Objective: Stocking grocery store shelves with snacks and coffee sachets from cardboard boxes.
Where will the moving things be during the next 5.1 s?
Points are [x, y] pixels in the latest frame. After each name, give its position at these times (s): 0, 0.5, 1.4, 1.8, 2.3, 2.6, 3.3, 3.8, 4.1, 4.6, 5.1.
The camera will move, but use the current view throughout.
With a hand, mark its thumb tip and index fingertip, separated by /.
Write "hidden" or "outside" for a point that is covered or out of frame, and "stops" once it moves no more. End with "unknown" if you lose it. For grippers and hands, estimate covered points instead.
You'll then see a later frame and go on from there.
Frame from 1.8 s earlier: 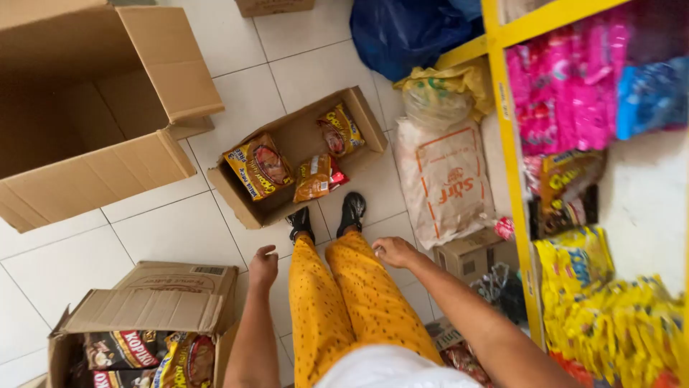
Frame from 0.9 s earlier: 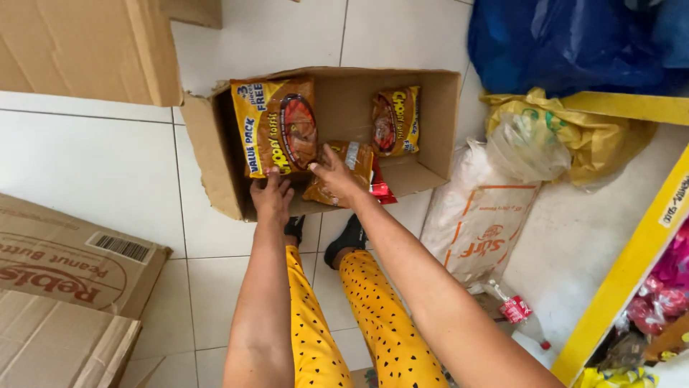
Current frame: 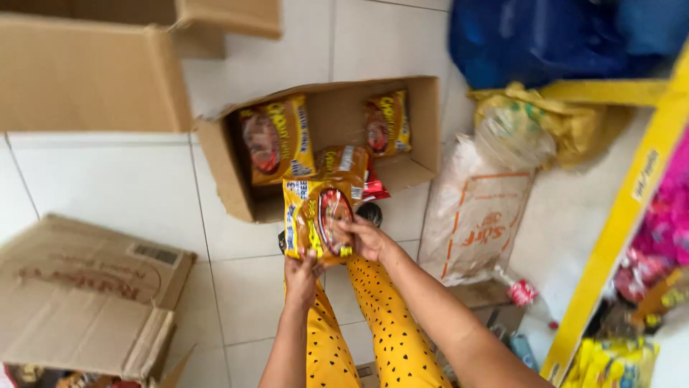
yellow-brown Chooey toffee bag: [319, 221] [462, 228] outside outside [673, 299] stops
left hand: [312, 251]/[305, 244] [407, 264]/[390, 234] [598, 319]/[600, 317] [637, 328]/[632, 323] [668, 280]/[659, 284] [669, 279]/[662, 279] [402, 267]/[399, 261] [287, 225]/[287, 219] [276, 212]/[273, 206] [278, 202]/[269, 194] [329, 215]/[321, 189]
right hand: [341, 223]/[334, 213] [443, 261]/[435, 232] [654, 387]/[645, 354] [649, 369]/[659, 356] [667, 311]/[665, 307] [670, 312]/[667, 305] [501, 296]/[504, 291] [394, 249]/[392, 240] [385, 195]/[382, 188] [348, 174]/[350, 165] [358, 197]/[347, 188]

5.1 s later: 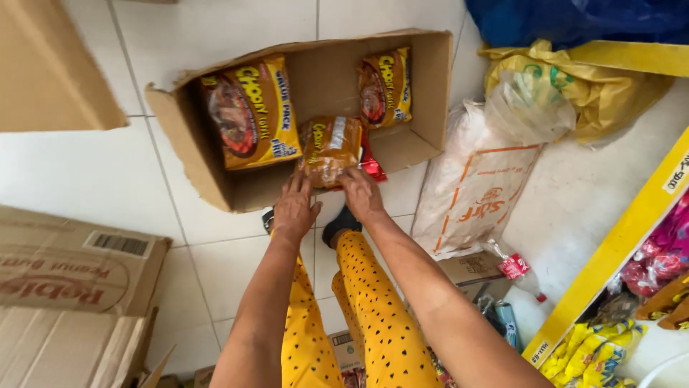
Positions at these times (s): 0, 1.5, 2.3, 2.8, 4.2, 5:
yellow-brown Chooey toffee bag: [329, 151] [365, 158] [520, 279] outside outside outside
left hand: [318, 206]/[309, 176] [339, 177]/[339, 167] [501, 314]/[498, 279] [682, 370]/outside [614, 293]/[610, 285] [388, 185]/[382, 175]
right hand: [352, 185]/[339, 175] [430, 185]/[423, 170] [585, 342]/[569, 307] outside [672, 359]/[670, 359] [421, 154]/[415, 149]

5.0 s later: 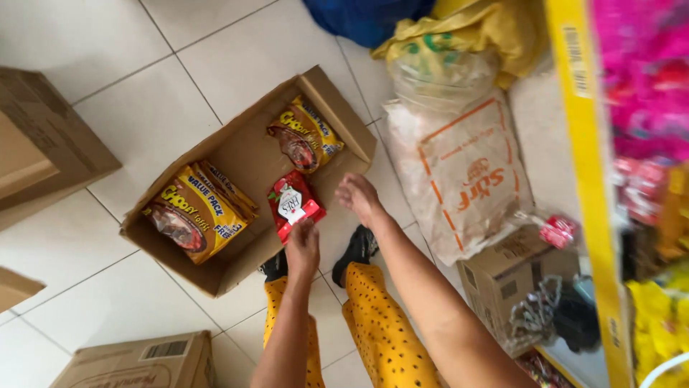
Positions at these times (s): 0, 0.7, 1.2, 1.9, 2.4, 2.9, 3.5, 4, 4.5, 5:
yellow-brown Chooey toffee bag: [305, 135] [315, 136] [303, 161] [387, 236] [519, 278] outside outside outside outside outside
left hand: [314, 229]/[308, 222] [289, 135]/[283, 121] [269, 186]/[269, 160] [352, 240]/[351, 221] [491, 282]/[493, 260] outside outside outside [536, 269]/[529, 255] [268, 324]/[269, 316]
right hand: [346, 182]/[344, 178] [336, 154]/[334, 155] [335, 168]/[339, 163] [438, 233]/[425, 206] [587, 304]/[579, 254] outside outside outside outside [374, 288]/[367, 276]

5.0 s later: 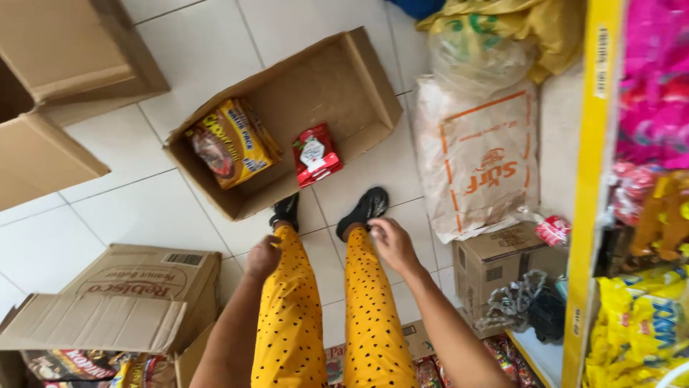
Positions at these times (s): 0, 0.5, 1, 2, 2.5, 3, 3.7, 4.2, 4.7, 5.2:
yellow-brown Chooey toffee bag: [229, 143] [229, 143] [232, 140] [260, 176] [284, 221] [338, 300] [420, 384] [602, 368] outside outside
left hand: [278, 250]/[279, 244] [239, 207]/[228, 201] [197, 153]/[184, 138] [236, 149]/[226, 136] [262, 210]/[264, 197] [299, 268]/[302, 253] outside/[385, 359] outside/[574, 343] outside outside
right hand: [375, 231]/[371, 221] [293, 164]/[292, 158] [265, 171]/[271, 172] [272, 190]/[279, 181] [301, 230]/[297, 217] [370, 374]/[354, 319] outside outside/[600, 360] outside outside

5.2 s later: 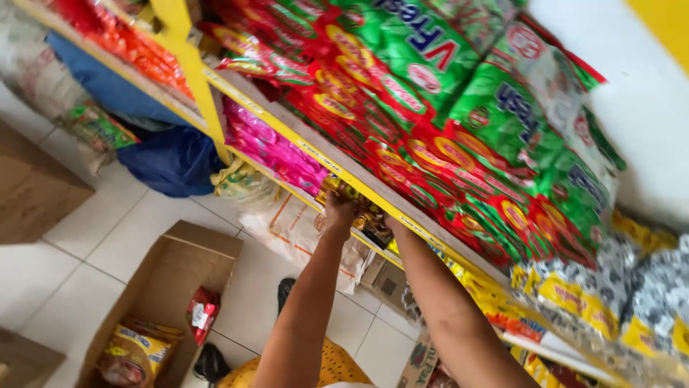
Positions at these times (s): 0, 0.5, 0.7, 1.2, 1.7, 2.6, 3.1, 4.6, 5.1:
yellow-brown Chooey toffee bag: [350, 202] [352, 202] [364, 210] stops
green V Fresh gum bag: [102, 127] [102, 127] [102, 127] [102, 127] [102, 127] [102, 127] [109, 141] [214, 295] [197, 359]
left hand: [356, 201]/[345, 187] [334, 199]/[332, 198] [326, 224]/[327, 219] outside outside [163, 279]/[162, 276] [208, 253]/[208, 250] [190, 310]/[193, 298] [172, 380]/[163, 362]
right hand: [403, 182]/[406, 174] [405, 185]/[411, 177] [396, 192]/[404, 183] [337, 276]/[347, 262] outside/[192, 375] [165, 186]/[171, 168] [111, 148]/[75, 119] [198, 271]/[200, 265] outside/[200, 375]

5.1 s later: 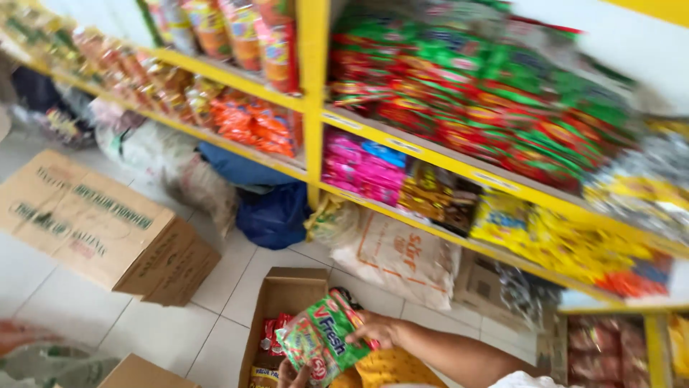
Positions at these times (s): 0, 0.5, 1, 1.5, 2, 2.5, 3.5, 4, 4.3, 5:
green V Fresh gum bag: [326, 337] [335, 305] [429, 218] [513, 163] [561, 122] [576, 180] [566, 127] [581, 124] [585, 125] hidden
left hand: [311, 359]/[299, 349] [327, 347]/[309, 325] [417, 252]/[414, 238] [508, 180]/[496, 166] [568, 97]/[556, 97] [579, 149]/[568, 149] [556, 70]/[555, 65] [607, 99]/[597, 82] [600, 98]/[602, 79] outside
right hand: [347, 340]/[338, 329] [388, 322]/[369, 309] [487, 233]/[474, 210] [589, 181]/[568, 165] [606, 164]/[606, 150] [626, 195]/[609, 183] [607, 136]/[602, 136] [592, 126]/[587, 126] [591, 155]/[587, 145] [454, 331]/[449, 324]

